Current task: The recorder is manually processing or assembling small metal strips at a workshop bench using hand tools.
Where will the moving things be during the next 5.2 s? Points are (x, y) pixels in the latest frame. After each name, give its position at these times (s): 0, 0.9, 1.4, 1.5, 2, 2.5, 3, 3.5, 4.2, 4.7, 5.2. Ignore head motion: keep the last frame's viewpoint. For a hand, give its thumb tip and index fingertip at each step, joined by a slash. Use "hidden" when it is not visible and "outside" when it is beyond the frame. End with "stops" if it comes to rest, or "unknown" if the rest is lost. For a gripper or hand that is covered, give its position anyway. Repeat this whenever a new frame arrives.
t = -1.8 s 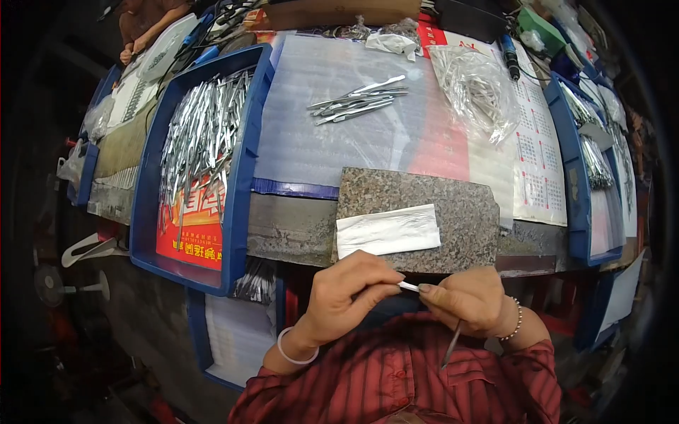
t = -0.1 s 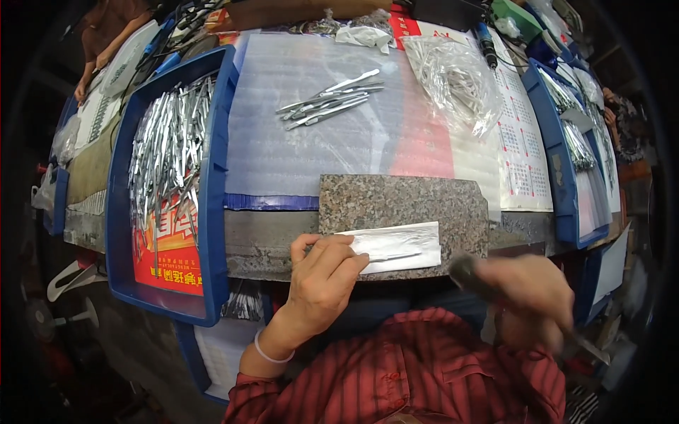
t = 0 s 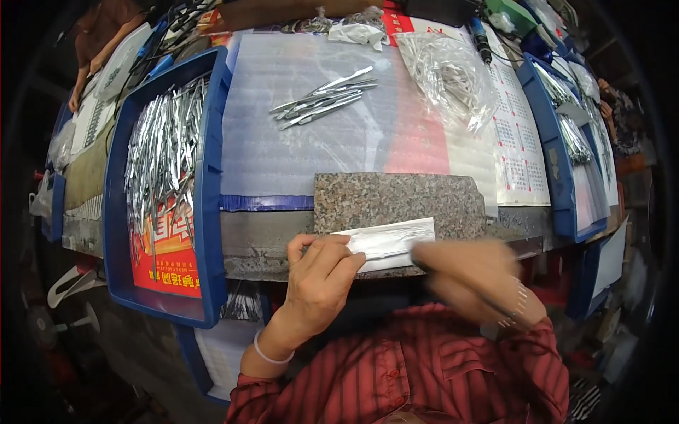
small hammer with thin dark handle: (467, 284) (433, 321) (388, 265) (438, 265) (491, 255) (434, 299) (381, 311) (377, 334) (425, 313) (471, 276) (477, 257)
shiny metal strip: (377, 258) (353, 263) (349, 256) (355, 259) (366, 258) (370, 322) (244, 314) hidden hidden hidden hidden
shiny metal strip: hidden hidden hidden hidden hidden hidden hidden hidden hidden (413, 296) (413, 331)
left hand: (354, 267)/(362, 259) (338, 271)/(338, 263) (335, 265)/(336, 258) (339, 266)/(338, 259) (331, 268)/(333, 265) (352, 331)/(354, 320) (242, 327)/(241, 321) (261, 322)/(261, 318) (288, 106)/(282, 109) (404, 302)/(405, 290) (409, 354)/(415, 342)
right hand: (432, 282)/(424, 261) (372, 313)/(379, 279) (347, 278)/(367, 265) (386, 272)/(384, 251) (462, 247)/(451, 244) (399, 313)/(392, 310) (366, 327)/(357, 316) (372, 344)/(364, 335) (417, 324)/(407, 316) (433, 298)/(426, 277) (451, 298)/(447, 288)

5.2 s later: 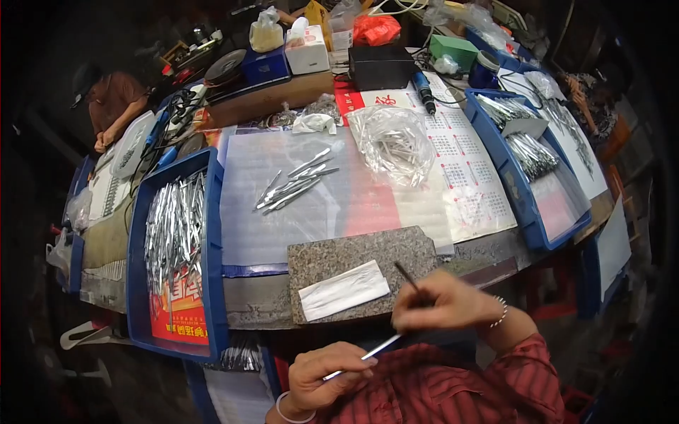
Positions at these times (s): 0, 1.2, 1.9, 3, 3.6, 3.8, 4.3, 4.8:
small hammer with thin dark handle: (419, 290) (403, 308) (421, 349) (415, 349) (397, 289) (424, 291) (385, 334) (355, 327)
shiny metal strip: (366, 356) (384, 339) (362, 343) (364, 331) (347, 304) (349, 301) (331, 307) (326, 310)
left hand: (363, 375)/(366, 364) (369, 331)/(374, 324) (334, 334)/(355, 326) (350, 335)/(348, 327) (331, 313)/(330, 306) (333, 313)/(333, 303) (316, 315)/(313, 308) (314, 317)/(311, 309)
right hand: (399, 327)/(397, 321) (393, 350)/(383, 342) (391, 348)/(376, 337) (389, 334)/(383, 323) (367, 293)/(371, 285) (396, 296)/(388, 275) (348, 343)/(342, 317) (330, 321)/(326, 310)

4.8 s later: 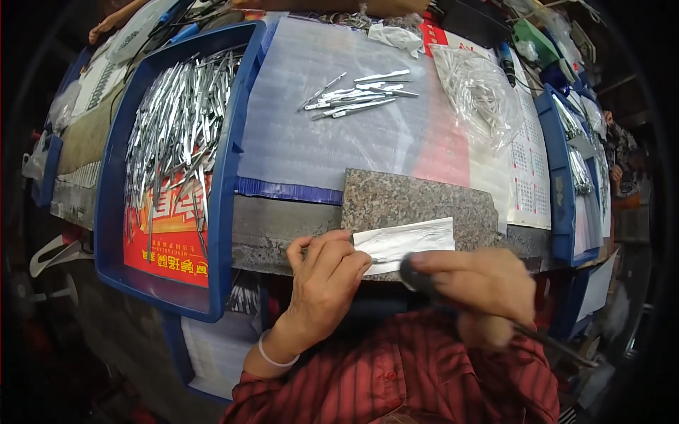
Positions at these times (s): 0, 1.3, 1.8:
small hammer with thin dark handle: (490, 315) (462, 298) (440, 305)
shiny metal strip: (382, 262) (391, 321) (282, 310)
left hand: (360, 266)/(366, 258) (355, 331)/(357, 323) (265, 328)/(264, 324)
right hand: (454, 300)/(440, 281) (426, 310)/(418, 304) (409, 314)/(399, 308)

